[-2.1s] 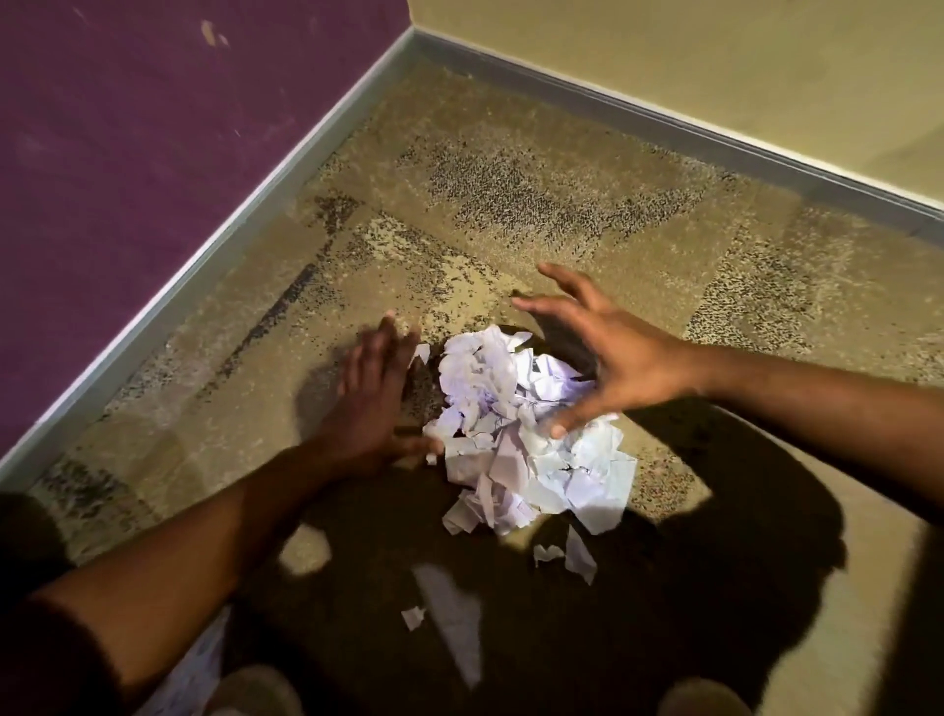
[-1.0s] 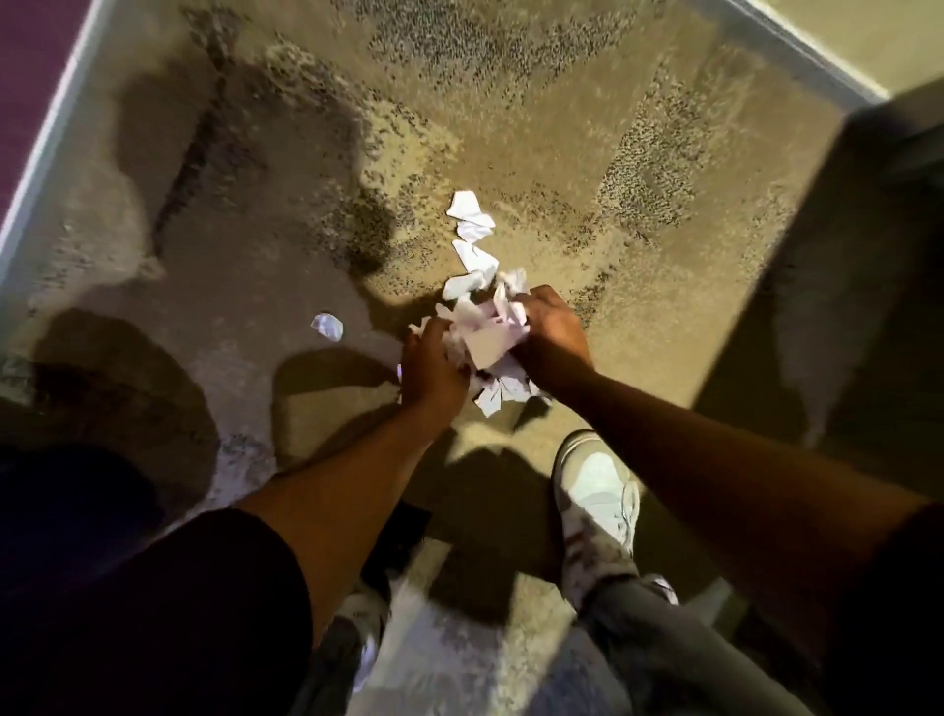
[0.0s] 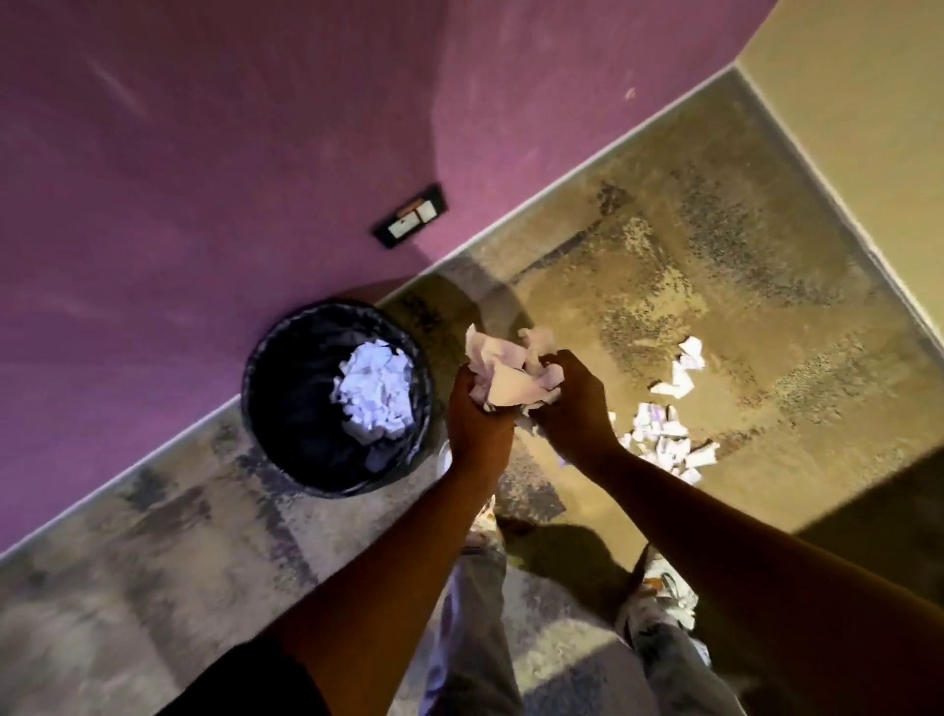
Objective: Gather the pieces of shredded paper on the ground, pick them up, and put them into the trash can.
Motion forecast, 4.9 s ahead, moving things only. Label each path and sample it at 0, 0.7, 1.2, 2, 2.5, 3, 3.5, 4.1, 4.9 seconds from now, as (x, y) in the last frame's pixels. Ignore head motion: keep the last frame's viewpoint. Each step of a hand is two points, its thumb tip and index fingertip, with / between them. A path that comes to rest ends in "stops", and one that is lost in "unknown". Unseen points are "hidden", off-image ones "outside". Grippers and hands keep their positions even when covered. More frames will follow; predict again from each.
black lined trash can: (338, 399) (338, 399) (345, 395) (485, 346) (561, 272) (533, 281) stops
large bunch of shredded paper: (512, 369) (353, 399) (558, 294) stops
left hand: (527, 370)/(505, 369) (326, 417)/(296, 400) (292, 425)/(272, 422) (424, 369)/(386, 363) (503, 305)/(472, 285) (490, 381)/(479, 374) (593, 411)/(595, 393) (621, 457)/(618, 412) (623, 446)/(633, 414)
right hand: (520, 401)/(521, 375) (314, 407)/(350, 362) (393, 375)/(388, 365) (568, 335)/(567, 314) (649, 269)/(643, 255) (706, 323)/(716, 317) (706, 380)/(703, 375) (648, 421)/(650, 401) (655, 444)/(702, 443)

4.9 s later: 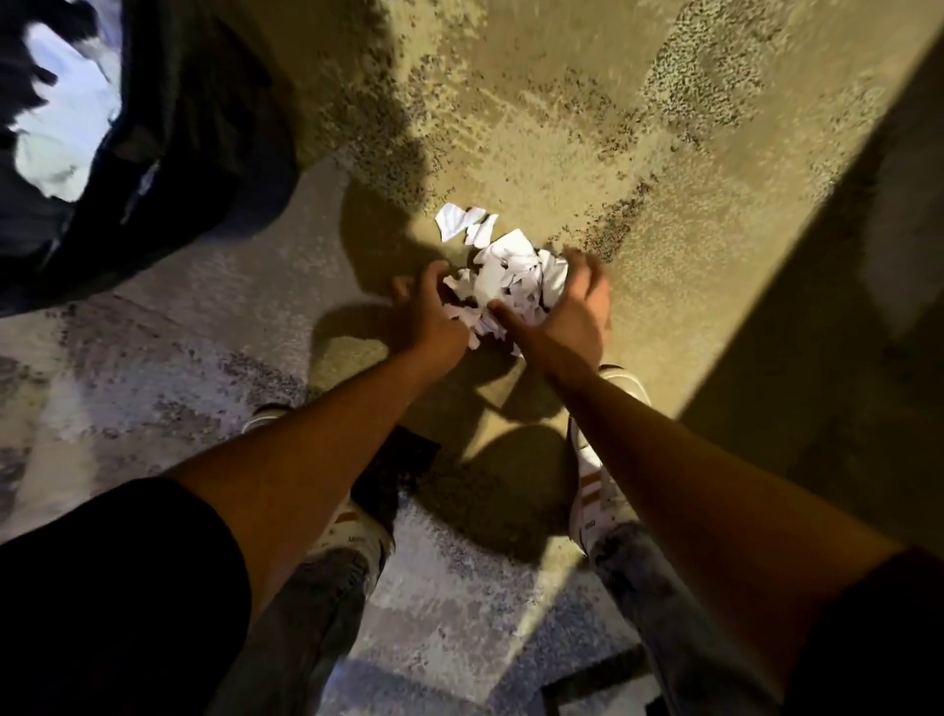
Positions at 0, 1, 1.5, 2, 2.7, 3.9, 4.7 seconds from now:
small bunch of shredded paper: (506, 281) (461, 290) (450, 301) (436, 258) (57, 23) (114, 101) (114, 101)
small paper scrap: hidden hidden hidden hidden (417, 267) (417, 267) (455, 290)
tiny paper scrap: hidden hidden hidden hidden outside hidden (398, 321)
left hand: (454, 325)/(447, 266) (441, 339)/(447, 269) (454, 343)/(450, 315) (370, 321)/(363, 272) outside (372, 324)/(381, 307) (393, 312)/(394, 313)
right hand: (490, 298)/(570, 253) (446, 351)/(467, 249) (436, 331)/(444, 308) (387, 311)/(392, 268) outside (421, 251)/(398, 250) (450, 285)/(452, 274)

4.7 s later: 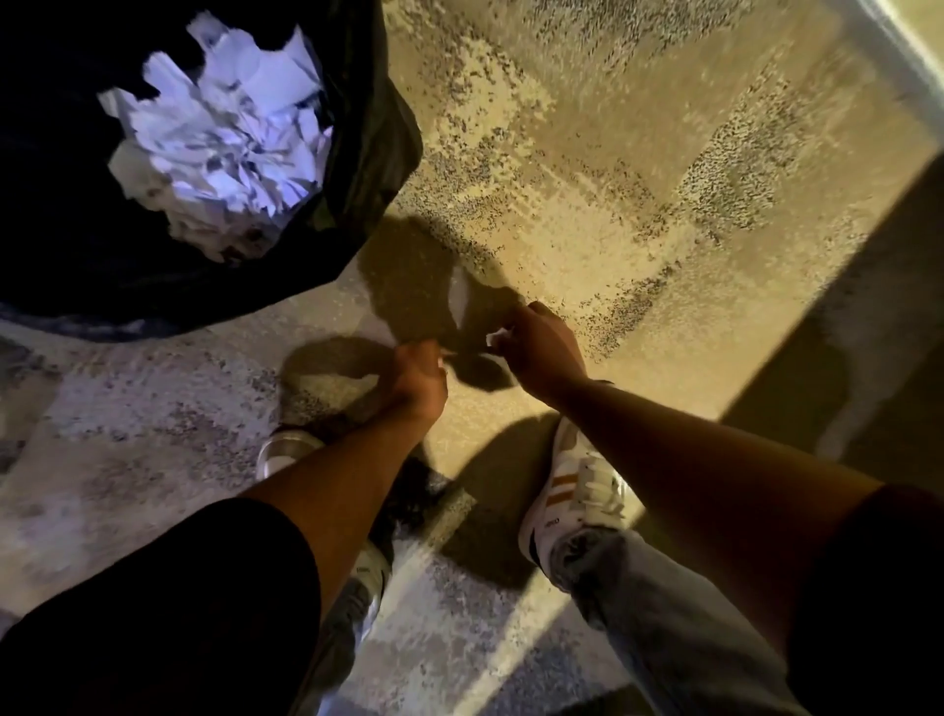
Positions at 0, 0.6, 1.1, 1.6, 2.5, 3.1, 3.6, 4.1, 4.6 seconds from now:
black lined trash can: (192, 155) (192, 155) (192, 155) (175, 79) (418, 116) outside outside outside outside
small paper scrap: (497, 340) (452, 206) (173, 87) hidden hidden hidden hidden hidden hidden
tiny paper scrap: (441, 362) (263, 321) outside hidden hidden hidden hidden hidden hidden
left hand: (434, 352)/(432, 351) (330, 302)/(321, 302) outside outside (210, 293)/(86, 182) unknown
right hand: (495, 335)/(495, 324) (417, 202)/(463, 223) (152, 149)/(181, 76) (278, 72)/(347, 41) (578, 251)/(591, 259) outside outside outside outside

